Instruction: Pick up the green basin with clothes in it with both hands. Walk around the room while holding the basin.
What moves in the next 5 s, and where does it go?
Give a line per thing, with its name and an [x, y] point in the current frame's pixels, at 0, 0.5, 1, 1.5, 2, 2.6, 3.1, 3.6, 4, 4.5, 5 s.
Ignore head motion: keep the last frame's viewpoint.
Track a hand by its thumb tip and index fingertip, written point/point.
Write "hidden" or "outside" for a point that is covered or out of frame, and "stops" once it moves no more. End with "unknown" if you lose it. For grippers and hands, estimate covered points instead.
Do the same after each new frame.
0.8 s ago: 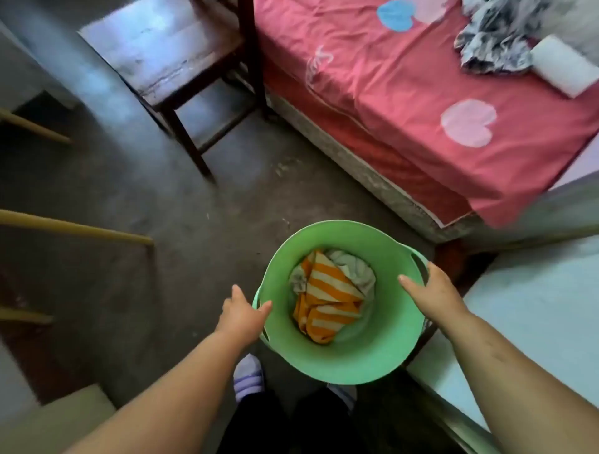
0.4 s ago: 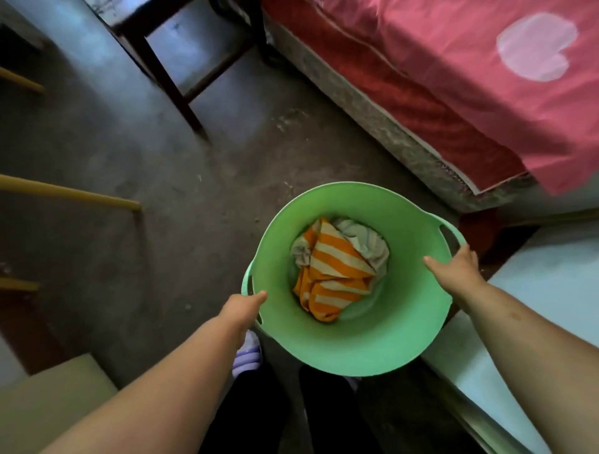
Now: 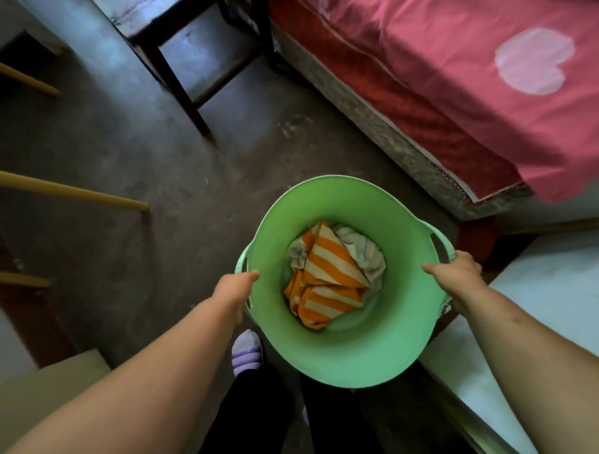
green basin with clothes: [347, 281] [297, 225] outside outside outside outside outside outside outside outside outside
left hand: [258, 276]/[257, 284] [126, 171]/[129, 194] outside unknown
right hand: [421, 265]/[446, 258] [435, 162]/[459, 160] outside outside outside outside outside outside outside outside outside

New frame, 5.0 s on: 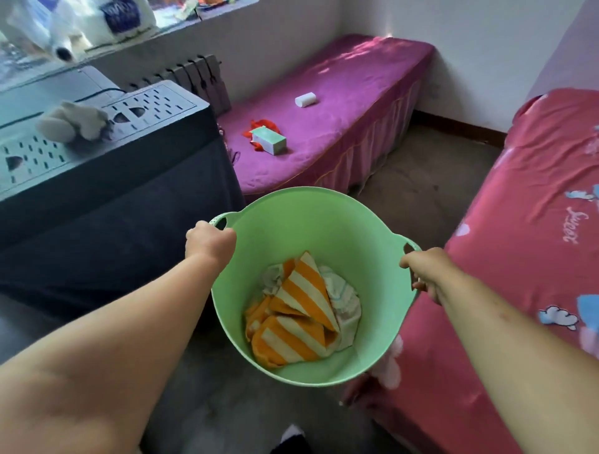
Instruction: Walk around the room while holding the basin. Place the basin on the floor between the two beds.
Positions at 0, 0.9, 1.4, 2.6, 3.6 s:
green basin with clothes: [314, 286] [360, 160] [404, 110] [471, 68] [469, 93]
left hand: [223, 233]/[215, 238] [317, 119]/[310, 127] [375, 75]/[370, 78] [444, 53]/[436, 59] [449, 78]/[439, 88]
right hand: [400, 264]/[404, 262] [424, 155]/[430, 161] [459, 116]/[463, 116] [514, 69]/[515, 66] [499, 99]/[499, 105]

